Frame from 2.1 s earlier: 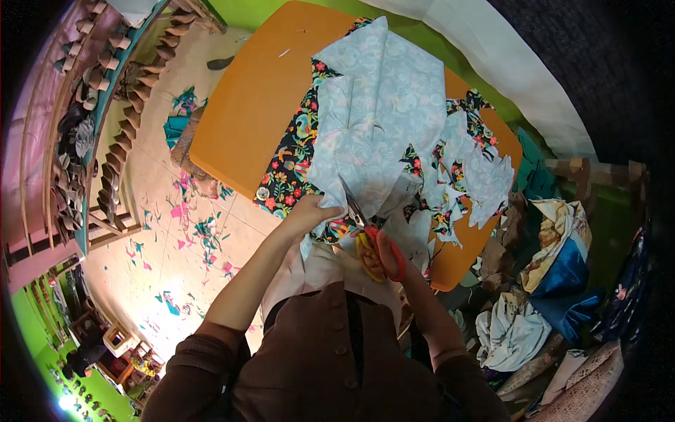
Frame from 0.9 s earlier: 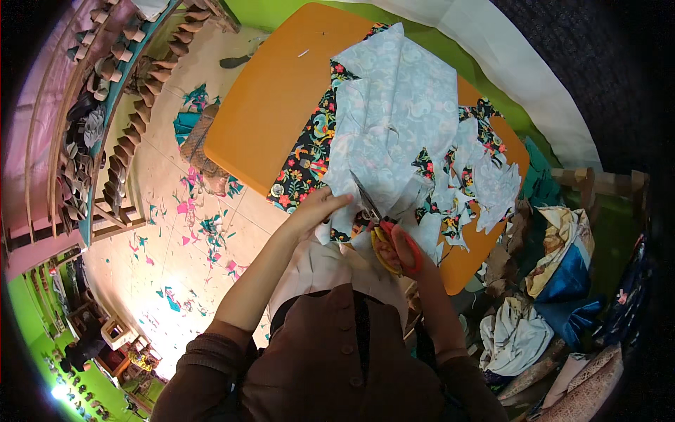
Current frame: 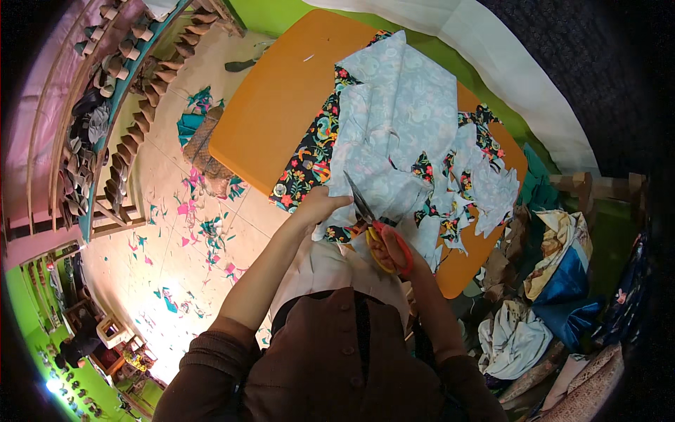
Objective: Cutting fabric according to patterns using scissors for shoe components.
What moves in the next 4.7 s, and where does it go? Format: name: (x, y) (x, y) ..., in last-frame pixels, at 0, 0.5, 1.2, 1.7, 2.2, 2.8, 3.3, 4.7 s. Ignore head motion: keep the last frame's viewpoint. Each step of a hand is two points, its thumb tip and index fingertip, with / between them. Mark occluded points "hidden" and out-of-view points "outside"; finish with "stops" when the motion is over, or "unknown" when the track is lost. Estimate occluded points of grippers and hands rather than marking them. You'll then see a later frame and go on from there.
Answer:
scissors with red and yellow handles: (376, 227) (376, 226) (380, 219) (374, 218) (368, 215) (371, 215) (372, 215) (449, 195)
large floral fabric with pale blue back: (388, 143) (388, 143) (390, 142) (390, 143) (389, 143) (392, 142) (389, 141) (402, 145)
left hand: (349, 200)/(341, 202) (345, 203)/(336, 205) (349, 188)/(341, 199) (345, 185)/(344, 193) (339, 181)/(331, 192) (343, 186)/(337, 189) (338, 185)/(334, 196) (360, 168)/(373, 163)
right hand: (386, 227)/(365, 231) (384, 225)/(366, 232) (395, 219)/(365, 223) (380, 220)/(362, 233) (371, 220)/(362, 231) (380, 215)/(368, 235) (381, 213)/(364, 226) (427, 206)/(432, 186)

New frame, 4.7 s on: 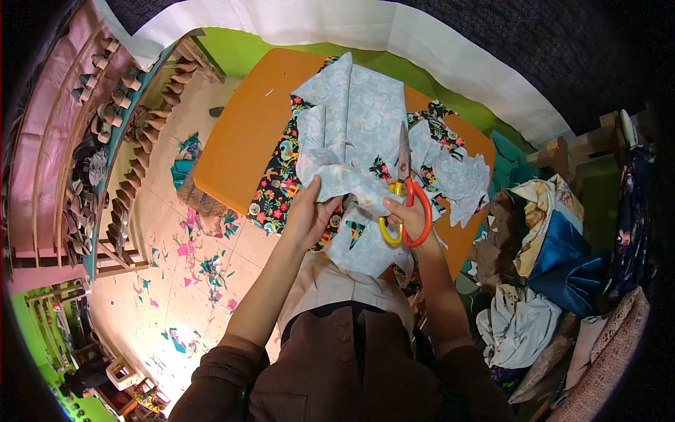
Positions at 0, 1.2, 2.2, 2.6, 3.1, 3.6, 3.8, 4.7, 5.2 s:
scissors with red and yellow handles: (406, 187) (379, 249) (371, 250) (369, 251) (366, 250) (364, 246) (365, 247) (363, 236) (384, 229)
left hand: (314, 176)/(328, 171) (343, 214)/(339, 209) (342, 224)/(327, 212) (339, 227)/(326, 213) (328, 212)/(330, 215) (331, 215)/(330, 218) (330, 216)/(330, 219) (317, 193)/(319, 194) (344, 203)/(339, 165)
right hand: (385, 201)/(389, 184) (383, 255)/(371, 252) (371, 251)/(359, 256) (369, 250)/(358, 257) (366, 258)/(359, 256) (370, 241)/(355, 253) (372, 245)/(355, 254) (378, 231)/(350, 243) (395, 230)/(369, 229)

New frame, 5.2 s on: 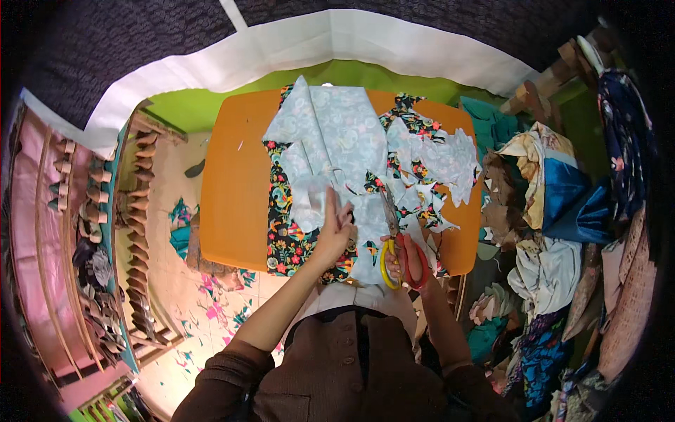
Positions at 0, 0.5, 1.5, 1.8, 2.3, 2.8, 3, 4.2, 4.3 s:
scissors with red and yellow handles: (398, 236) (390, 246) (355, 163) (352, 130) (366, 117) (361, 154) (338, 171) (317, 186) (316, 183)
large floral fabric with pale blue back: (337, 171) (299, 199) stops
small pale blue fabric piece: (310, 203) (330, 207) (312, 195) (309, 159) (248, 68) (204, 14) (209, 21) (213, 49) (211, 48)
left hand: (354, 227)/(335, 193) (355, 233)/(350, 224) (312, 185)/(312, 175) (310, 152)/(317, 147) (274, 84)/(261, 65) (232, 26)/(172, 5) (233, 37)/(162, 20) (241, 67)/(144, 51) (239, 66)/(143, 51)
right hand: (408, 234)/(384, 241) (400, 243)/(377, 244) (322, 179)/(338, 151) (323, 160)/(334, 120) (349, 133)/(346, 105) (381, 224)/(338, 115) (367, 244)/(320, 129) (329, 254)/(298, 139) (330, 247)/(297, 140)

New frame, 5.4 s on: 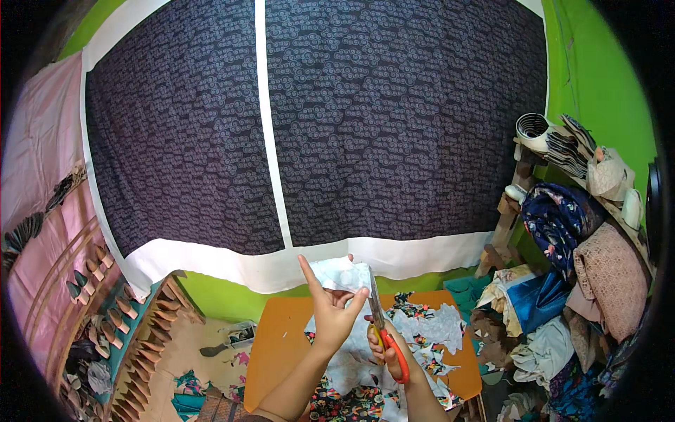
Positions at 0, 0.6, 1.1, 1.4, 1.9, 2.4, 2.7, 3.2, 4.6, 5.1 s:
scissors with red and yellow handles: (383, 331) (383, 332) (384, 335) (387, 338) (393, 342) (389, 346) (389, 348) (391, 351) (384, 357) (392, 357)
small pale blue fabric piece: (341, 274) (345, 277) (348, 281) (350, 284) (351, 287) (353, 291) (352, 294) (351, 312) (354, 309) (361, 314)
left hand: (363, 290)/(298, 259) (365, 295)/(307, 253) (364, 300)/(309, 251) (364, 310)/(317, 251) (364, 306)/(325, 253) (365, 314)/(327, 256) (362, 316)/(324, 256) (361, 320)/(322, 276) (357, 321)/(312, 287) (359, 326)/(319, 292)
right hand: (393, 342)/(366, 320) (401, 335)/(366, 326) (395, 350)/(370, 333) (398, 347)/(373, 334) (408, 351)/(380, 341) (406, 362)/(376, 346) (404, 348)/(375, 348) (409, 359)/(379, 352) (406, 369)/(372, 359) (415, 362)/(379, 355)

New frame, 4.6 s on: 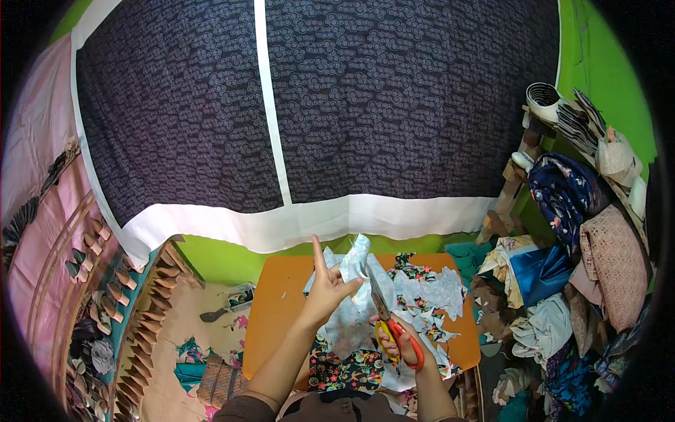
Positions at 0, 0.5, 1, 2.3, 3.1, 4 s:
scissors with red and yellow handles: (387, 320) (396, 319) (387, 321) (393, 325) (376, 327) (374, 328)
small pale blue fabric piece: (355, 266) (363, 272) (363, 303) (326, 299) (334, 285) (330, 288)
left hand: (359, 280)/(312, 242) (361, 285)/(318, 248) (345, 296)/(345, 296) (327, 292)/(330, 311) (350, 294)/(342, 313) (342, 295)/(336, 321)
right hand: (410, 333)/(374, 322) (420, 326)/(381, 317) (394, 312)/(378, 321) (404, 333)/(378, 321) (385, 337)/(362, 323) (386, 338)/(360, 328)

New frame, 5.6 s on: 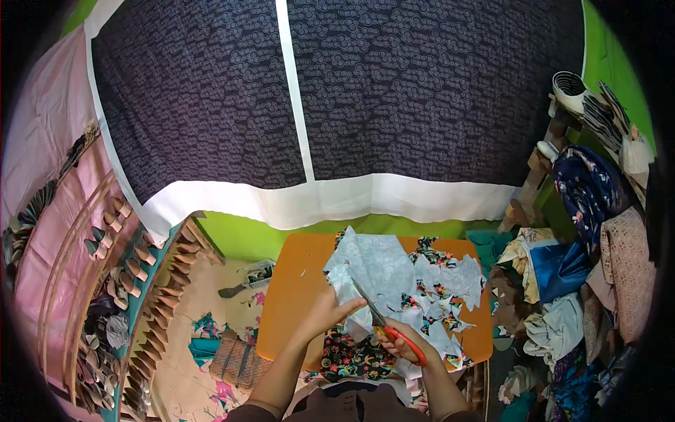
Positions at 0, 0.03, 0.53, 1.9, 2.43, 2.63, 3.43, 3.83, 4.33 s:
scissors with red and yellow handles: (385, 327) (385, 328) (383, 330) (396, 329) (402, 326) (401, 325) (396, 330) (386, 331) (378, 330)
small pale blue fabric piece: (346, 289) (346, 289) (346, 288) (369, 296) (376, 294) (373, 294) (377, 296) (367, 302) (363, 307)
left hand: (364, 297)/(354, 290) (364, 299)/(354, 291) (356, 297)/(351, 298) (376, 297)/(366, 305) (390, 289)/(375, 305) (382, 284)/(372, 296) (383, 297)/(377, 303) (372, 302)/(364, 306) (362, 290)/(359, 285)
right hand: (401, 338)/(374, 332) (401, 339)/(374, 333) (397, 342)/(373, 333) (399, 337)/(387, 331) (407, 327)/(389, 326) (408, 329)/(388, 324) (396, 332)/(389, 340) (393, 327)/(380, 338) (385, 333)/(370, 333)

